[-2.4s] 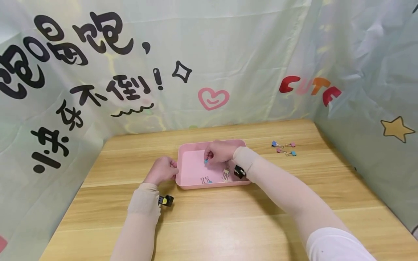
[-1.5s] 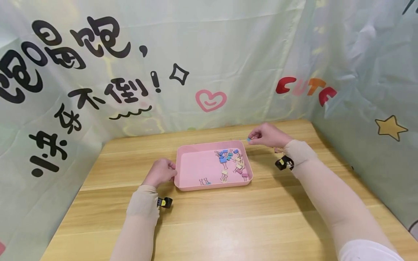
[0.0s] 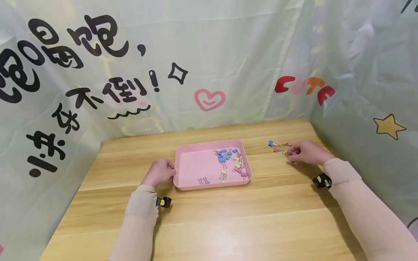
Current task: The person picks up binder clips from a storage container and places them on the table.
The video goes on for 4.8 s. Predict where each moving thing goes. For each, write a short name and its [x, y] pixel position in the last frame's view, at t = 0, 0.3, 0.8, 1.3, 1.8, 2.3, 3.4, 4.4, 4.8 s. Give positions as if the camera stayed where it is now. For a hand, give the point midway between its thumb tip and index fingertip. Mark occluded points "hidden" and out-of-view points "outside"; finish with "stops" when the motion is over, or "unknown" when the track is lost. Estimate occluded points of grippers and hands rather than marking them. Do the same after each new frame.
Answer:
teal binder clip: [207, 181] [207, 181] [207, 181] [207, 181] [207, 181] hidden [202, 176] [206, 160] [222, 149]
right hand: [293, 158] [276, 150] [247, 148] [222, 158] [209, 178] [209, 182] [207, 178] [209, 162] [227, 150]

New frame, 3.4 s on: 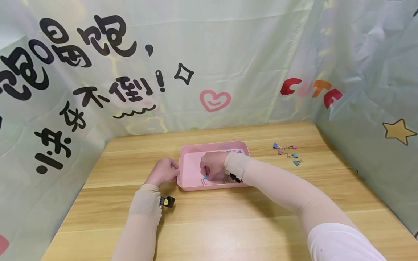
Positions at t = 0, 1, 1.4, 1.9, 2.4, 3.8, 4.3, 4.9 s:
teal binder clip: [206, 177] [211, 161] [227, 150] [259, 149] [280, 158] stops
right hand: [211, 179] [213, 163] [232, 152] [263, 151] [282, 158] [260, 147] [227, 155] [208, 181]

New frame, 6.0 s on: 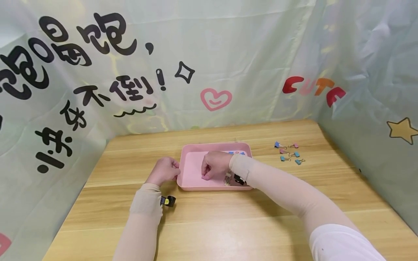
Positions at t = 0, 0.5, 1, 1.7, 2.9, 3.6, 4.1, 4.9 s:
pink binder clip: [204, 177] [203, 177] [213, 158] [255, 144] [287, 167] stops
right hand: [207, 180] [207, 178] [218, 160] [259, 147] [292, 169] [285, 153] [264, 152] [251, 156]

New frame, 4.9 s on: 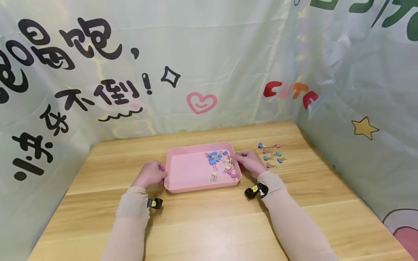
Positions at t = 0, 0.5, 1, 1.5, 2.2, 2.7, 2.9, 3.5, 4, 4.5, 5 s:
blue binder clip: [210, 156] [210, 156] [210, 156] [210, 156] [210, 156] [210, 156] [210, 156] [210, 154] [210, 155] [210, 155] [202, 150]
left hand: [167, 174] [167, 175] [167, 173] [173, 154] [195, 143] [206, 149] [209, 152] [216, 156] [215, 157] [215, 158] [205, 152]

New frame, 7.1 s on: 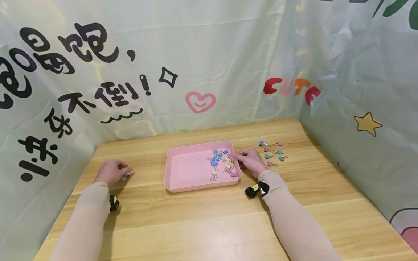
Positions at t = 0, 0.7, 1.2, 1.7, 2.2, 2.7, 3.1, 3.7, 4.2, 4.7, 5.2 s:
blue binder clip: [213, 159] [213, 159] [213, 159] [213, 159] [213, 159] [212, 159] [198, 150] [157, 151] [125, 173] [115, 185] [115, 184]
left hand: [132, 170] [167, 151] [194, 148] [210, 155] [217, 161] [216, 160] [202, 153] [161, 155] [129, 176] [118, 187] [123, 178]

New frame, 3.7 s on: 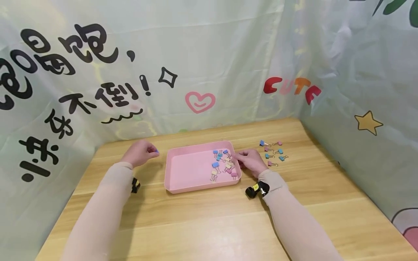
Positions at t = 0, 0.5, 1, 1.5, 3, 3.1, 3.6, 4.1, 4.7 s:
blue binder clip: [157, 152] [125, 173] [116, 185] stops
left hand: [161, 155] [129, 177] [119, 187] [124, 178] [195, 157] [197, 156] [213, 157] [218, 163] [221, 167]

